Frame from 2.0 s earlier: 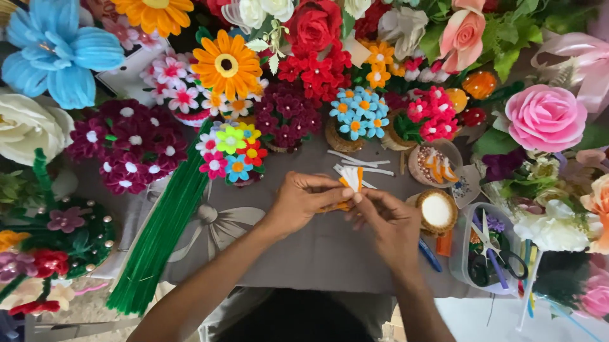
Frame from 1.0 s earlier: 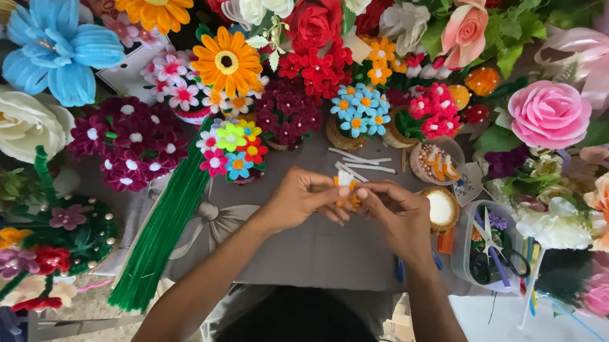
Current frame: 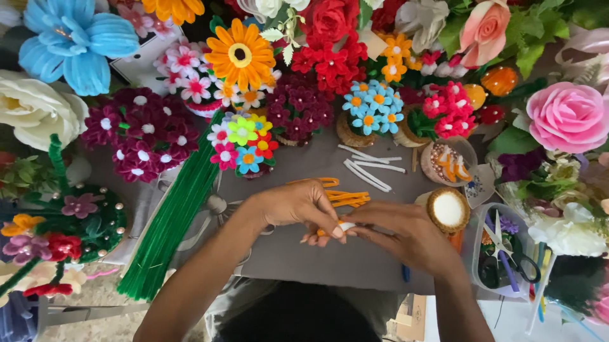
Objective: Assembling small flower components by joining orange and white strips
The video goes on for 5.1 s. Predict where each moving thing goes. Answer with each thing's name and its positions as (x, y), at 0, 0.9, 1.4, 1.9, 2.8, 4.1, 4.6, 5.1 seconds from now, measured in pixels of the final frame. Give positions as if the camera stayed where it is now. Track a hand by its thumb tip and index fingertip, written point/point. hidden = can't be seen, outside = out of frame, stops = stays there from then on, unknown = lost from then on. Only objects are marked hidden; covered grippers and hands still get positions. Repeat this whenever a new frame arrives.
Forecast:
orange and white pipe cleaner bundle: (340, 227) (343, 216) (338, 217) (339, 209) (345, 214) (349, 180) (350, 174) (358, 194)
left hand: (340, 238)/(335, 238) (341, 225)/(338, 230) (338, 224)/(343, 225) (347, 198)/(337, 218) (348, 217)/(344, 229) (344, 186)/(348, 186) (345, 182)/(350, 180) (352, 197)/(355, 199)
right hand: (353, 229)/(338, 219) (352, 219)/(342, 209) (357, 222)/(347, 216) (359, 218)/(353, 206) (362, 220)/(350, 210) unknown

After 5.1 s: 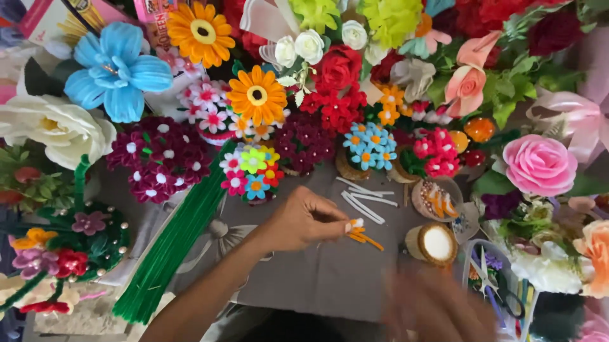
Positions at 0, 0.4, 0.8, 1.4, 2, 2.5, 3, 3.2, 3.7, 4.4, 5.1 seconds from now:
orange and white pipe cleaner bundle: (355, 224) (357, 228) (353, 226) (352, 217) (353, 208) (353, 205) (357, 212) (360, 220) (360, 223) (359, 261) (346, 209)
left hand: (349, 228)/(353, 229) (356, 226)/(356, 235) (355, 225)/(353, 234) (349, 221)/(355, 220) (347, 210)/(353, 211) (348, 211)/(352, 214) (354, 215)/(359, 219) (354, 225)/(361, 223) (355, 228)/(360, 227) (352, 264)/(355, 261) (345, 212)/(350, 212)

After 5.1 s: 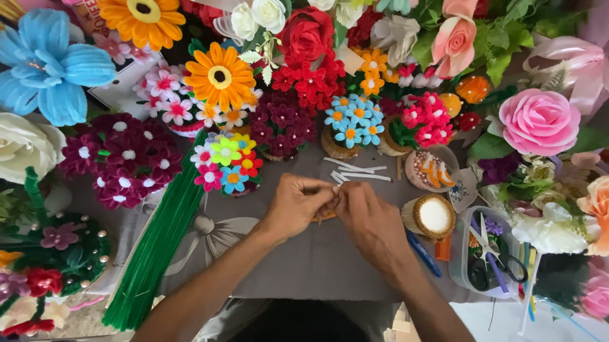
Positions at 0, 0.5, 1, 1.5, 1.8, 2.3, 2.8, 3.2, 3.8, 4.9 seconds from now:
orange and white pipe cleaner bundle: (336, 190) (345, 185) (349, 185) (350, 183) (348, 182) (356, 187) (358, 190) (352, 182) (354, 185) (352, 195)
left hand: (335, 193)/(340, 193) (341, 184)/(349, 184) (345, 184)/(350, 190) (345, 184)/(352, 194) (344, 182)/(351, 193) (350, 189)/(351, 201) (352, 192)/(356, 202) (344, 187)/(351, 193) (345, 185)/(349, 200) (345, 194)/(331, 200)
right hand: (342, 195)/(346, 197) (349, 188)/(349, 184) (354, 188)/(355, 189) (355, 188)/(355, 188) (353, 186)/(353, 188) (357, 194)/(357, 197) (358, 197)/(360, 196) (355, 193)/(356, 188) (353, 192)/(356, 193) (353, 200)/(357, 197)

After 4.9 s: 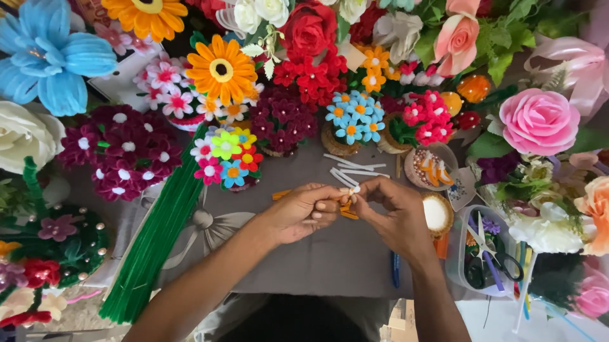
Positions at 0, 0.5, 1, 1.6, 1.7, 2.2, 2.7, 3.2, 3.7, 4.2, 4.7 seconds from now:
orange and white pipe cleaner bundle: (352, 192) (349, 199) (346, 204) (345, 206) (343, 204) (346, 182) (352, 189) (356, 183) (357, 190) stops
left hand: (345, 191)/(331, 197) (349, 198)/(332, 202) (352, 201)/(335, 207) (350, 202)/(342, 212) (349, 201)/(340, 211) (352, 194)/(346, 188) (350, 200)/(351, 194) (353, 186)/(354, 185) (355, 192)/(354, 191) stops
right hand: (353, 198)/(357, 195) (363, 200)/(355, 194) (366, 204)/(355, 199) (363, 211)/(352, 204) (365, 212)/(351, 205) (360, 201)/(359, 193) (355, 192)/(355, 185) (361, 189)/(356, 186) (361, 194)/(355, 192) (366, 188)/(358, 188) (368, 191)/(360, 193)

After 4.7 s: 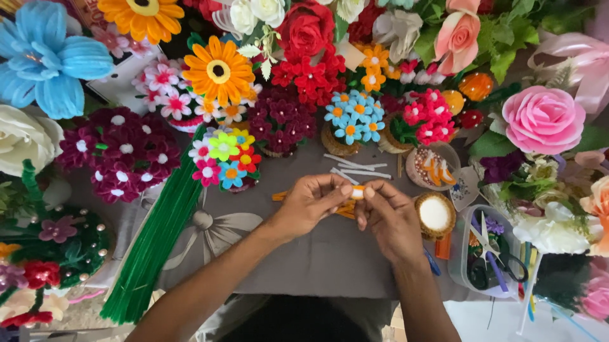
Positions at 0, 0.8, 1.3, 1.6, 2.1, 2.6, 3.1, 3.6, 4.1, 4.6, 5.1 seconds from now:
right hand: (369, 192)/(361, 193) (366, 193)/(357, 194) (354, 198)/(352, 193) (354, 199)/(355, 194) (368, 192)/(362, 200) (354, 200)/(350, 194) (365, 192)/(357, 193) (371, 188)/(362, 193) (374, 185)/(363, 190) (368, 192)/(364, 193) (361, 197)/(356, 197)

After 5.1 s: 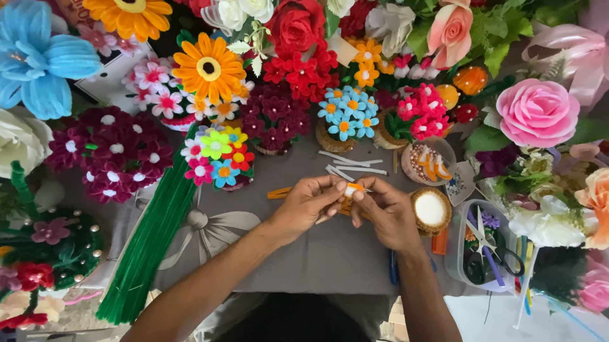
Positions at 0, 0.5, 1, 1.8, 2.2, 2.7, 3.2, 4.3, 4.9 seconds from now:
left hand: (345, 185)/(347, 195) (344, 181)/(347, 192) (348, 189)/(350, 189) (351, 196)/(350, 194) (352, 202)/(353, 196) (347, 191)/(350, 185) (351, 196)/(352, 189) (351, 196)/(352, 194) (346, 193)/(350, 193)
right hand: (355, 193)/(350, 194) (364, 188)/(357, 190) (364, 186)/(354, 189) (361, 190)/(355, 191) (360, 188)/(354, 193) (357, 193)/(354, 190) (361, 190)/(357, 189) (369, 186)/(360, 188) (358, 195)/(356, 191)

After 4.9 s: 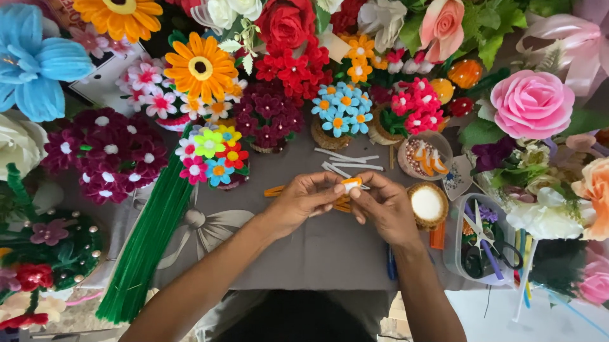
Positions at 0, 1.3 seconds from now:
right hand: (353, 191)/(352, 188) (364, 179)/(359, 185)

